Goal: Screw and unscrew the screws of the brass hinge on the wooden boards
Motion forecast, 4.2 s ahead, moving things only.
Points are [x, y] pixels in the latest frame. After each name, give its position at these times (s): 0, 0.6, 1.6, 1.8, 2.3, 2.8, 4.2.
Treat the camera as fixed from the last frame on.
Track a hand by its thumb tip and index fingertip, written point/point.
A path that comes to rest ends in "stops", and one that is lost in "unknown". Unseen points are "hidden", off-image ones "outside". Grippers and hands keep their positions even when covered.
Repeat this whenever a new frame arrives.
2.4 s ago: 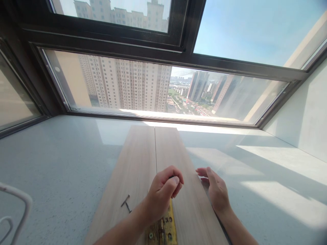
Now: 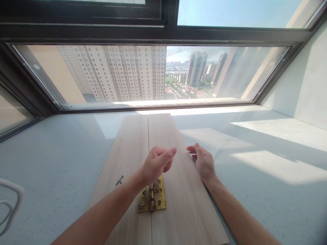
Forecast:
left hand: [176, 147]/[161, 166] [167, 150]/[163, 165] [175, 150]/[160, 165] [170, 146]/[165, 159] [162, 147]/[163, 161] [173, 149]/[165, 169] [166, 148]/[168, 156]

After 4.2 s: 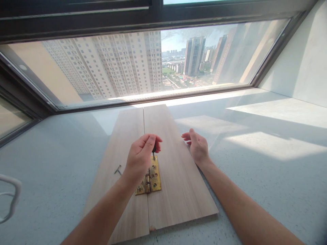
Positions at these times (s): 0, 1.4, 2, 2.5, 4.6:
left hand: [155, 134]/[158, 142] [161, 131]/[157, 150] [160, 135]/[162, 149] [155, 131]/[154, 150] [111, 168]/[117, 162]

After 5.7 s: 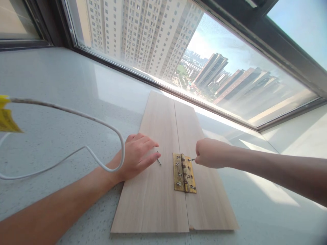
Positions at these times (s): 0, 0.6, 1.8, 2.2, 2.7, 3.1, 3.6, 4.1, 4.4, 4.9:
left hand: [159, 154]/[158, 149] [159, 154]/[158, 149] [157, 153]/[157, 151] [158, 152]/[158, 153] [157, 152]/[157, 153] [157, 152]/[156, 154] stops
right hand: [203, 160]/[207, 163] [209, 160]/[210, 167] [210, 161]/[211, 168] [199, 162]/[205, 164] [207, 162]/[207, 165] [209, 159]/[211, 166] [196, 163]/[203, 164] [204, 162]/[202, 162] [201, 159]/[207, 159] [208, 160]/[212, 168]

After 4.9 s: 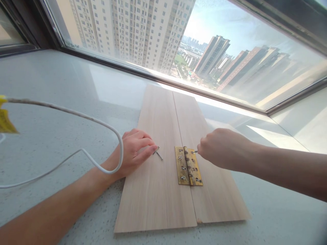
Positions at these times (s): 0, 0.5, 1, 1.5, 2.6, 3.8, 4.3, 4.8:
black-handled screwdriver: [197, 151] [197, 151] [200, 151] [194, 152] [201, 151] [210, 146] [199, 151] [197, 152]
left hand: [156, 147]/[156, 151] [157, 146]/[157, 150] [157, 146]/[157, 150] [157, 148]/[156, 150] [158, 151]/[157, 148] [204, 148]/[206, 151] [173, 132]/[171, 131] [164, 128]/[164, 129]
right hand: [214, 150]/[218, 158] [200, 151]/[212, 154] [216, 149]/[215, 155] [211, 155]/[215, 163] [183, 129]/[187, 133] [201, 148]/[203, 142] [218, 149]/[218, 156] [202, 150]/[214, 156]

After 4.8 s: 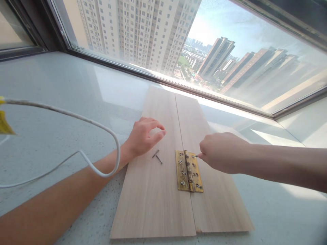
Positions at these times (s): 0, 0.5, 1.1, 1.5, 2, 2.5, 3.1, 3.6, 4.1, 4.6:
left hand: [164, 131]/[164, 132] [161, 131]/[163, 132] [160, 130]/[162, 133] [158, 130]/[160, 133] [159, 129]/[160, 133] [158, 130]/[160, 133] [158, 130]/[160, 133] [159, 130]/[161, 133] [157, 128]/[159, 131] [155, 126]/[157, 129]
right hand: [202, 155]/[215, 161] [217, 154]/[217, 162] [202, 156]/[208, 158] [215, 158]/[215, 168] [202, 157]/[208, 160] [217, 153]/[215, 161] [217, 153]/[218, 161] [201, 154]/[215, 161] [212, 154]/[217, 160] [216, 153]/[218, 163]

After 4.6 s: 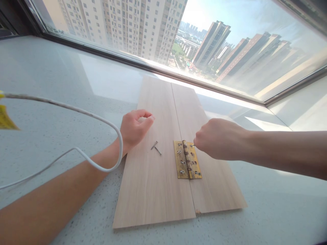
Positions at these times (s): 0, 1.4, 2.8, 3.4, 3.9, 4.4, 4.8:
black-handled screwdriver: [194, 145] [209, 139] [219, 135] hidden hidden hidden hidden
left hand: [152, 117]/[154, 121] [152, 117]/[154, 122] [224, 143]/[226, 134] [248, 136]/[220, 152] [258, 134]/[232, 147] [252, 129]/[219, 143] [255, 127]/[228, 140]
right hand: [215, 141]/[216, 151] [208, 144]/[201, 145] [242, 113]/[211, 106] [246, 136]/[227, 140] [233, 137]/[221, 137] [231, 136]/[221, 138] [236, 136]/[224, 137]

